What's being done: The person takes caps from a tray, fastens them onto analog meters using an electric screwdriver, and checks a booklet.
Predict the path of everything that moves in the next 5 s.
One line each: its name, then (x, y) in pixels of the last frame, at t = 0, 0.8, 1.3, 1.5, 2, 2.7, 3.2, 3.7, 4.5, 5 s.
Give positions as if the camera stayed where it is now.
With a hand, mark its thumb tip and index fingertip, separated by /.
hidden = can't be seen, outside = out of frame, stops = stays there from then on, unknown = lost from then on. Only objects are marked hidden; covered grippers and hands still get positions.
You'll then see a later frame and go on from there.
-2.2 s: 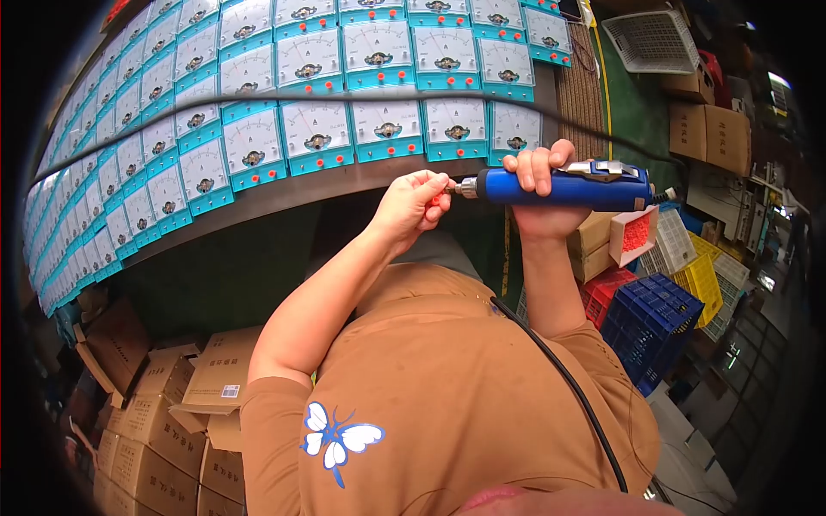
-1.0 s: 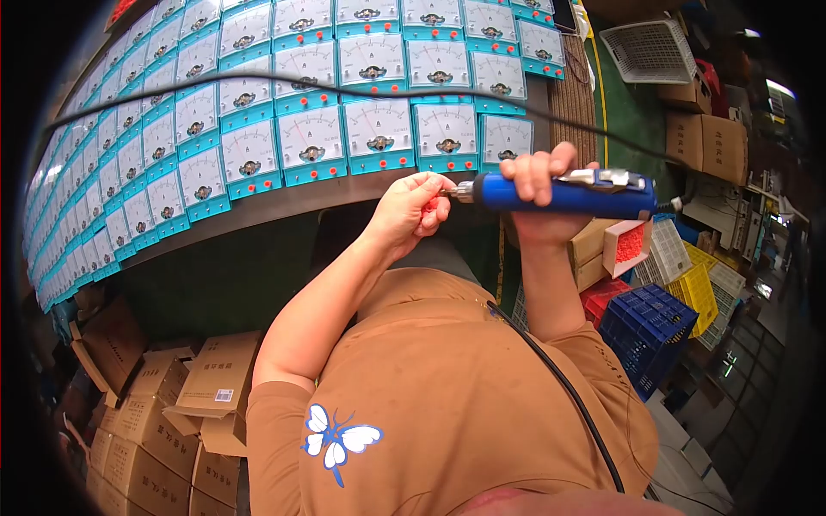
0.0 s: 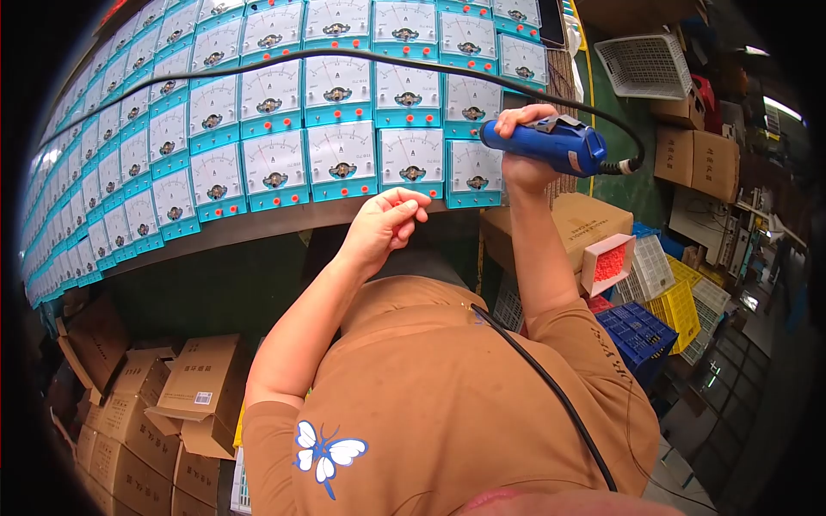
blue electric screwdriver: (545, 142) (578, 162) (569, 145) (561, 145) (594, 193) (543, 260) (562, 253) (546, 241) (553, 261) (573, 248)
red terminal cap: hidden hidden hidden hidden (456, 177) (474, 197) (489, 214) hidden hidden hidden
red terminal cap: hidden hidden hidden hidden hidden hidden hidden hidden (433, 229) (502, 208)
left hand: (416, 197)/(423, 205) (410, 167)/(423, 172) (421, 188)/(435, 199) (454, 196)/(476, 183) (458, 177)/(453, 183) (432, 208)/(441, 219) (409, 225)/(419, 229) (416, 239)/(421, 248) (434, 221)/(436, 237) (419, 223)/(430, 231)
right hand: (579, 139)/(528, 117) (613, 157)/(575, 126) (597, 145)/(557, 121) (587, 149)/(545, 120) (629, 184)/(595, 162) (585, 253)/(542, 230) (593, 261)/(557, 221) (578, 247)/(535, 214) (591, 249)/(553, 239) (606, 257)/(573, 215)

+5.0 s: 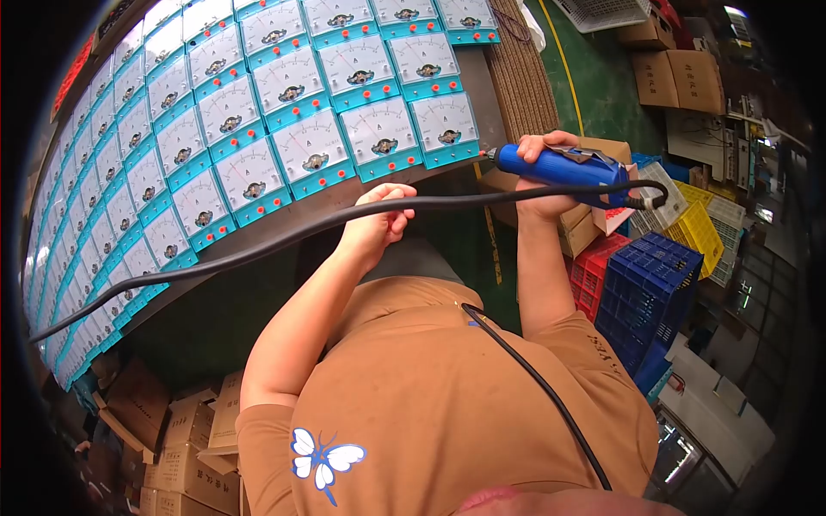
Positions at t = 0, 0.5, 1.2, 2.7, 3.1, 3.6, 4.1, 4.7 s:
blue electric screwdriver: (563, 172) (557, 172) (530, 175) (551, 159) (541, 152) (501, 82) (410, 53) (375, 60)
red terminal cap: (481, 154) (441, 167) (455, 155) (455, 155) hidden hidden hidden hidden
left hand: (401, 191)/(414, 196) (409, 180)/(415, 190) (407, 188)/(413, 195) (419, 153)/(431, 127) (424, 154)/(433, 133) outside unknown
right hand: (601, 172)/(552, 137) (594, 158)/(551, 139) (565, 170)/(509, 151) (581, 152)/(537, 131) (567, 144)/(528, 123) (515, 56)/(481, 53) (414, 15)/(378, 35) (389, 25)/(347, 53)

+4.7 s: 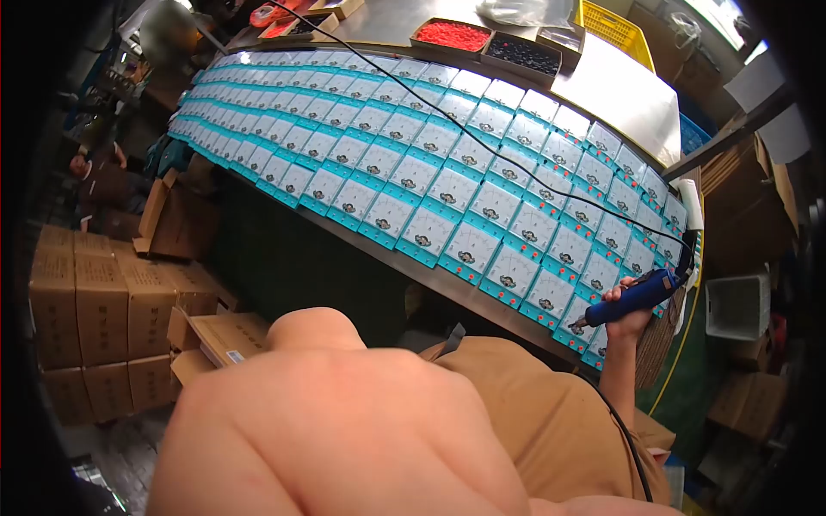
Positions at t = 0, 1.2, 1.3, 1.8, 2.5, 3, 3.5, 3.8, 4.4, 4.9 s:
blue electric screwdriver: (632, 298) (592, 254) (607, 241) (602, 137) (576, 92) (563, 87) (563, 86) (564, 90) (547, 81) (550, 79)
red terminal cap: hidden hidden hidden hidden hidden hidden (510, 137) (517, 102) hidden hidden
left hand: outside (316, 138)/(312, 151) (395, 175)/(391, 187) (475, 151)/(477, 160) (499, 128)/(506, 133) (507, 132)/(510, 138) (504, 113)/(505, 120) (504, 111)/(510, 118) (503, 119)/(506, 124) (500, 121)/(503, 126)
right hand: (647, 289)/(627, 285) (615, 247)/(592, 235) (628, 234)/(607, 221) (627, 139)/(603, 119) (592, 89)/(568, 80) (572, 82)/(554, 82) (584, 79)/(560, 74) (584, 84)/(559, 77) (554, 73)/(540, 75) (561, 73)/(542, 74)

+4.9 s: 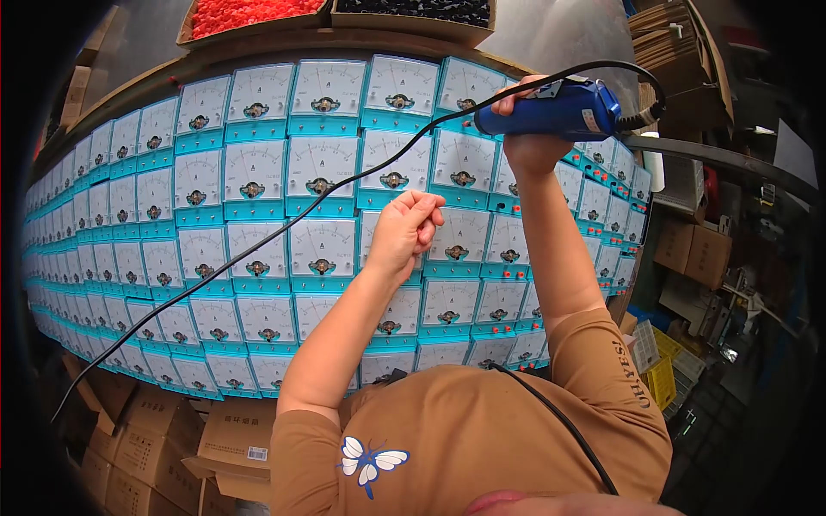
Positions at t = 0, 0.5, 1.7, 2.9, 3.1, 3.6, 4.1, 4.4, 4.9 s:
blue electric screwdriver: (547, 111) (578, 133) (474, 104) (425, 101) (458, 88) (436, 99) (455, 152) (396, 93) (343, 103)
handful of red caps: hidden (411, 207) hidden hidden hidden hidden hidden (335, 240) (321, 233)
red terminal cap: hidden (417, 192) (401, 132) (390, 132) (388, 132) (388, 132) (388, 132) hidden hidden
red terminal cap: hidden hidden hidden hidden hidden hidden (374, 195) (319, 140) (315, 139)
left hand: (431, 194)/(439, 203) (411, 181)/(418, 194) (397, 199)/(409, 201) (383, 203)/(400, 204) (370, 205)/(384, 210) (380, 204)/(392, 210) (341, 192)/(354, 197) (327, 204)/(345, 200) (339, 219)/(359, 224)
right hand: (576, 103)/(523, 89) (614, 112)/(574, 100) (500, 84)/(445, 83) (446, 77)/(394, 78) (485, 65)/(420, 59) (466, 82)/(404, 78) (516, 97)/(433, 117) (443, 61)/(356, 72) (350, 84)/(317, 75)

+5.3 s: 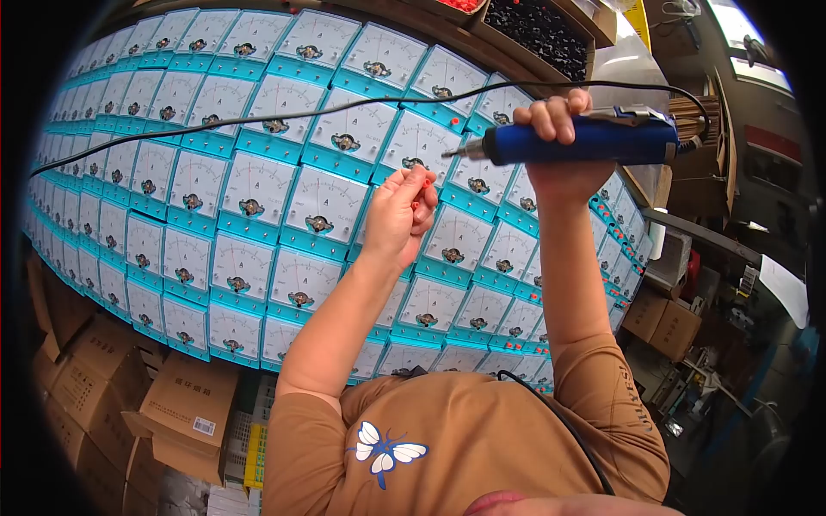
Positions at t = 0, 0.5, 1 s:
blue electric screwdriver: (578, 141) (546, 100) (502, 92)
handful of red caps: (419, 200) (418, 219) hidden
red terminal cap: (430, 177) (446, 110) hidden
left hand: (422, 169)/(432, 178) (423, 187)/(438, 189) (433, 197)/(444, 201)
right hand: (620, 121)/(578, 108) (585, 92)/(519, 69) (527, 78)/(473, 69)

